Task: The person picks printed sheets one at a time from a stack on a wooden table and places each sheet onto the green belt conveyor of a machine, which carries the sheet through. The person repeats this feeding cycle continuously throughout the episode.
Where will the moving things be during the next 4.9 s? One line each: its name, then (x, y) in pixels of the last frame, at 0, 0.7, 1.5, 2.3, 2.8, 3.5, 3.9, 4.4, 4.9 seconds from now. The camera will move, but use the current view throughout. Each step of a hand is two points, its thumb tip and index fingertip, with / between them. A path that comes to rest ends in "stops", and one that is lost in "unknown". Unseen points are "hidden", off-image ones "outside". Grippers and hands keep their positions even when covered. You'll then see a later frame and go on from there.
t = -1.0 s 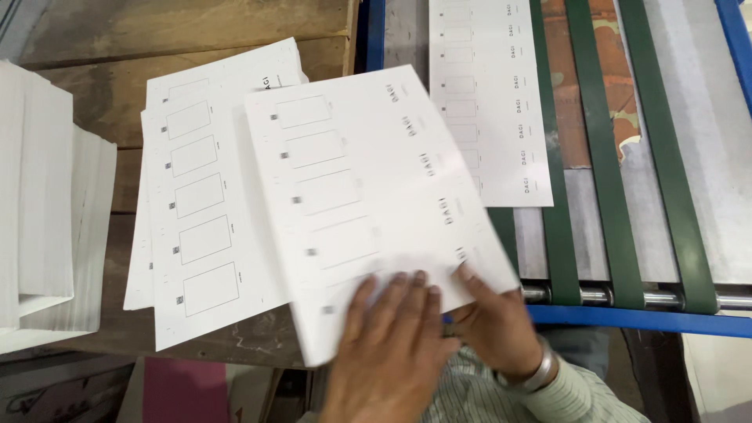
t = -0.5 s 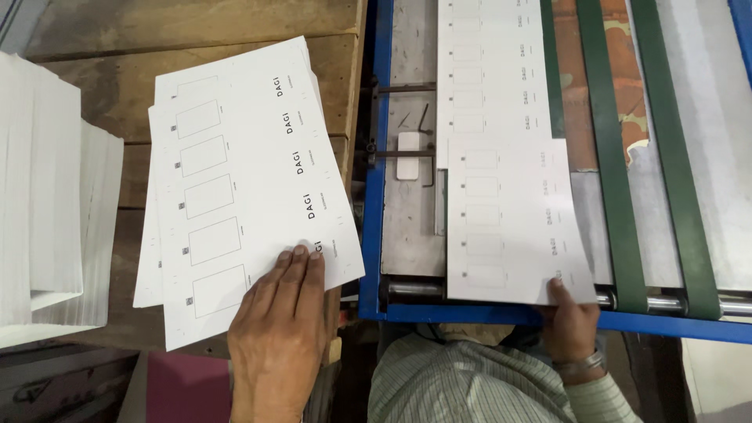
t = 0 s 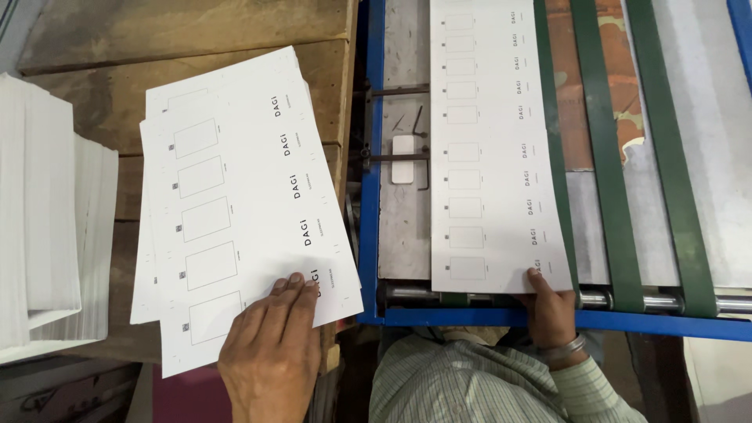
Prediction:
white printed DAGI sheet: (496, 211) (466, 16) (466, 16) (466, 16) (466, 16) hidden hidden hidden hidden
white printed DAGI sheet: (247, 209) (243, 213) (514, 200) (461, 152) (461, 152) (461, 152) (461, 152) hidden hidden
white printed DAGI sheet: hidden hidden (220, 183) (216, 202) (294, 197) (489, 219) (491, 198) (492, 156) (499, 115)
white printed DAGI sheet: hidden hidden hidden hidden (152, 199) (199, 205) (212, 207) (217, 221) (212, 234)
left hand: (319, 315)/(310, 289) (310, 305)/(313, 263) (307, 297)/(297, 263) (296, 316)/(292, 269) (407, 313)/(386, 270) (287, 295)/(278, 274) (290, 307)/(285, 273) (293, 320)/(291, 282) (302, 309)/(299, 268)
right hand: (533, 269)/(530, 260) (477, 289)/(446, 271) (551, 265)/(550, 255) (511, 257)/(494, 252) (446, 258)/(418, 243) (550, 286)/(562, 267) (544, 264)/(559, 243) (498, 232)/(527, 195) (468, 245)/(459, 207)

